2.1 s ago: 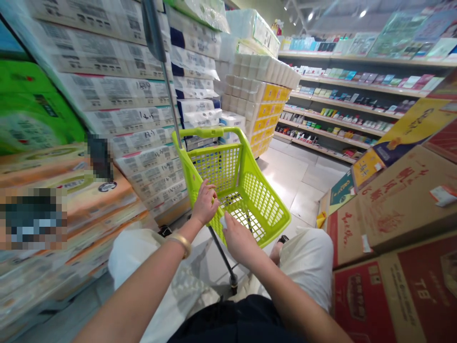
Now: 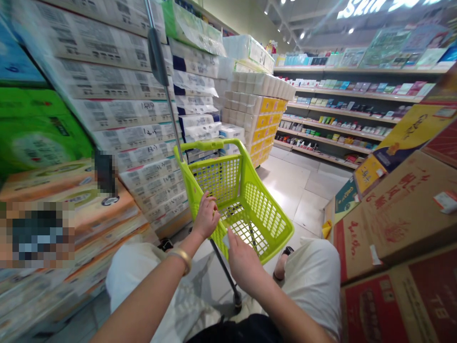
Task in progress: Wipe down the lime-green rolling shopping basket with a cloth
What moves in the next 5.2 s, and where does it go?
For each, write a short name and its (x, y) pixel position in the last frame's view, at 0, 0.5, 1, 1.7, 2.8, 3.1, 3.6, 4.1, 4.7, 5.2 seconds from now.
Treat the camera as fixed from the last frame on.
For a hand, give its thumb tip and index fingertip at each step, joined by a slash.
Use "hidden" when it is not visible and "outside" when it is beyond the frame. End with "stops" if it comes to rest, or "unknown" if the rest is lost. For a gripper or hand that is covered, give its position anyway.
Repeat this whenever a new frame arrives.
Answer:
small white wiping cloth: (226, 241) (227, 243) (261, 253) (263, 238) (259, 244) (267, 237) (267, 232) (250, 240) (247, 242) (224, 246)
left hand: (216, 211)/(218, 212) (216, 212)/(218, 213) (219, 210)/(221, 211) (233, 233)/(241, 223) (238, 255)/(238, 248) (236, 255)/(234, 248) (228, 250)/(225, 244) stops
right hand: (234, 255)/(228, 230) (234, 256)/(229, 233) (269, 262)/(260, 251) (266, 246)/(259, 235) (262, 247)/(254, 241) (267, 244)/(261, 238) (269, 237)/(263, 231) (253, 245)/(245, 237) (251, 244)/(244, 238) (230, 251)/(223, 244)

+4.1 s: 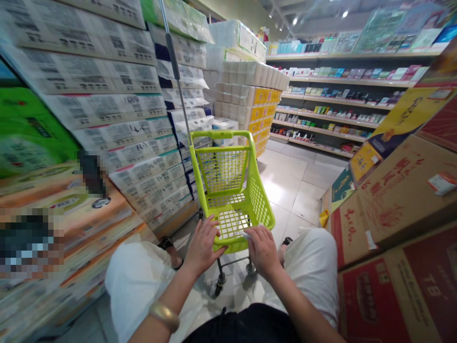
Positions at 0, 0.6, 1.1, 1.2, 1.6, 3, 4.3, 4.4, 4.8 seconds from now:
lime-green rolling shopping basket: (231, 191) (231, 191) (231, 190) (232, 190) (231, 190) (236, 184) stops
small white wiping cloth: (247, 234) (243, 236) (220, 242) (235, 238) (241, 229) (226, 236) (245, 224) (223, 227) (255, 223)
left hand: (223, 245)/(220, 239) (224, 245)/(220, 239) (223, 243)/(221, 238) (223, 243)/(219, 238) (223, 241)/(221, 235) (223, 237)/(219, 232) (223, 234)/(221, 226) stops
right hand: (250, 238)/(242, 232) (248, 238)/(241, 232) (227, 246)/(220, 240) (240, 241)/(232, 234) (248, 234)/(241, 227) (233, 238)/(227, 232) (246, 229)/(240, 223) (231, 232)/(225, 225) (257, 227)/(252, 220)

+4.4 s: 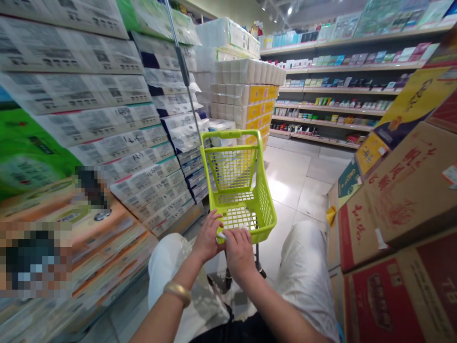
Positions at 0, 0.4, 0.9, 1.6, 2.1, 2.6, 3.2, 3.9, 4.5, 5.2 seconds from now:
small white wiping cloth: (222, 234) (255, 228) (242, 230) (252, 229) (228, 235) (259, 229) (230, 234) (262, 204) (246, 216) (239, 225)
left hand: (226, 239)/(223, 230) (227, 239)/(223, 230) (225, 239)/(222, 232) (227, 239)/(223, 232) (228, 240)/(225, 233) (231, 240)/(227, 233) (223, 239)/(231, 218) (233, 246)/(230, 235) (232, 245)/(230, 239) (232, 247)/(230, 242)
right hand: (231, 239)/(225, 232) (258, 232)/(252, 225) (247, 233)/(241, 226) (256, 233)/(249, 225) (236, 238)/(230, 230) (263, 232)/(257, 226) (239, 237)/(231, 231) (251, 219)/(244, 216) (240, 232)/(233, 230) (237, 237)/(230, 236)

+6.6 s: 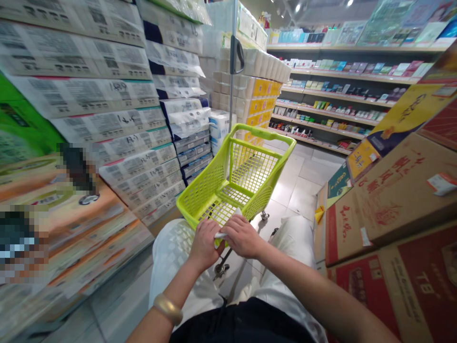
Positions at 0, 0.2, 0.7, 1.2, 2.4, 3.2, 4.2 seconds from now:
small white wiping cloth: (228, 227) (238, 214) (240, 213) (243, 210) (238, 216) (244, 208) (246, 207)
right hand: (226, 234)/(223, 233) (235, 218)/(233, 218) (238, 216)/(235, 216) (240, 213)/(237, 214) (233, 224)/(230, 224) (239, 215)/(237, 216) (244, 210)/(241, 211)

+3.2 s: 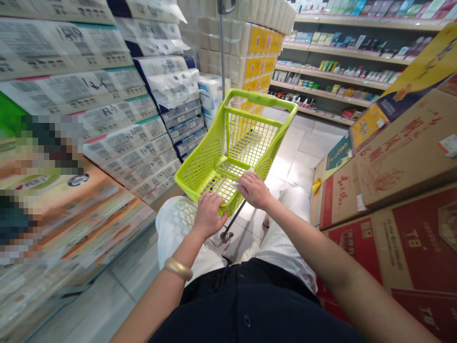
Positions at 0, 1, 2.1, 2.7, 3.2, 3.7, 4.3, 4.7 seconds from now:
small white wiping cloth: (241, 181) (244, 180) (245, 182) (228, 171) (216, 179) (221, 171) (260, 155) (248, 165)
left hand: (226, 211)/(225, 206) (223, 213)/(223, 209) (227, 211)/(227, 207) (212, 190)/(205, 193) (201, 181)/(197, 191) (217, 162)/(221, 165) (217, 168)/(215, 178) (210, 169)/(209, 179)
right hand: (236, 188)/(234, 190) (241, 183)/(238, 184) (243, 182)/(240, 183) (223, 174)/(222, 175) (214, 183)/(214, 178) (212, 182)/(209, 174) (263, 158)/(259, 155) (252, 170)/(247, 164)

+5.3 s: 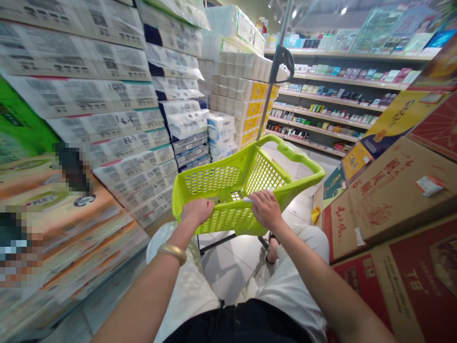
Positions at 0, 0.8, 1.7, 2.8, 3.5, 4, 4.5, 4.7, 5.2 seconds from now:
small white wiping cloth: (248, 199) (226, 206) (226, 205) (265, 194) (241, 203) (282, 183) (242, 202) (267, 193) (253, 197)
right hand: (253, 203)/(247, 198) (234, 210)/(226, 204) (231, 210)/(225, 204) (269, 196)/(262, 191) (248, 206)/(240, 200) (277, 190)/(271, 186) (248, 206)/(241, 201) (271, 197)/(265, 192) (250, 202)/(245, 197)

